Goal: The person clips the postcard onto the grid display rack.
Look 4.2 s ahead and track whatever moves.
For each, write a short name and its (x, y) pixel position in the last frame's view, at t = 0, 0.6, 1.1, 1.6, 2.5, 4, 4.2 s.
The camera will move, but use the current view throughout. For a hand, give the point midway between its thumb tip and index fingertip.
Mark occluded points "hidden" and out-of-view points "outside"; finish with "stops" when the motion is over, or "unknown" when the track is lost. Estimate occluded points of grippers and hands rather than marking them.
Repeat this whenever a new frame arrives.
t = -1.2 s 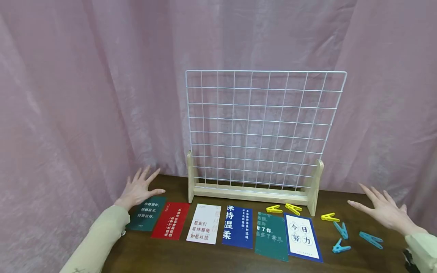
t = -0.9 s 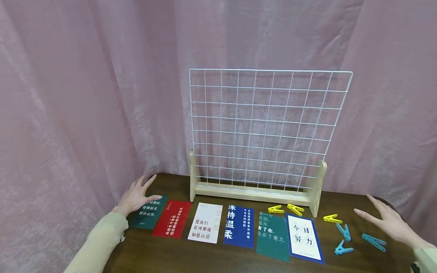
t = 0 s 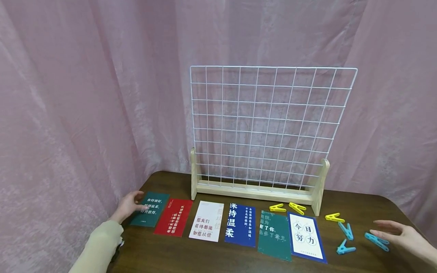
dark green postcard with three lines of white text: (150, 209) (151, 209) (151, 209) (151, 203) (150, 192) (167, 146) (171, 137)
blue clothespin: (377, 241) (377, 241) (377, 241) (377, 241) (378, 240) (350, 174) (339, 160)
right hand: (373, 225) (378, 231) (379, 233) (381, 234) (378, 241) (351, 175) (344, 163)

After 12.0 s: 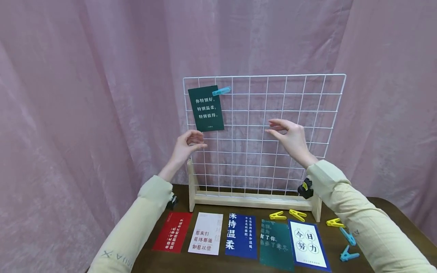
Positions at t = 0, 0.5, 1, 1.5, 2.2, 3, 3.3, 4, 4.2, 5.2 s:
red postcard: (173, 232) (173, 232) (173, 232) (173, 232) (172, 232) (172, 230) (174, 229) (162, 219) (158, 212) (158, 200)

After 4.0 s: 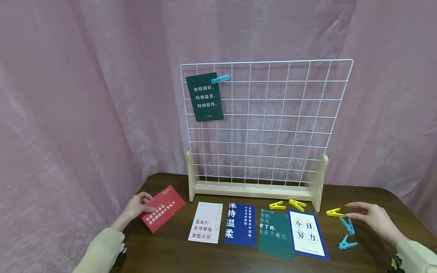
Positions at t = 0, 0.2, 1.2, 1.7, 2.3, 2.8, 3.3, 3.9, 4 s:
red postcard: (163, 209) (158, 202) (158, 190) (155, 185) (158, 178) (170, 167) (188, 152) (217, 144) (223, 143)
yellow clothespin: (335, 213) (335, 213) (335, 213) (337, 209) (353, 197) (357, 184) (348, 172) (329, 156) (322, 155)
left hand: (152, 205) (149, 198) (149, 185) (147, 179) (149, 170) (159, 159) (176, 145) (203, 135) (206, 134)
right hand: (342, 209) (340, 209) (333, 210) (338, 210) (355, 198) (359, 184) (352, 172) (332, 157) (328, 155)

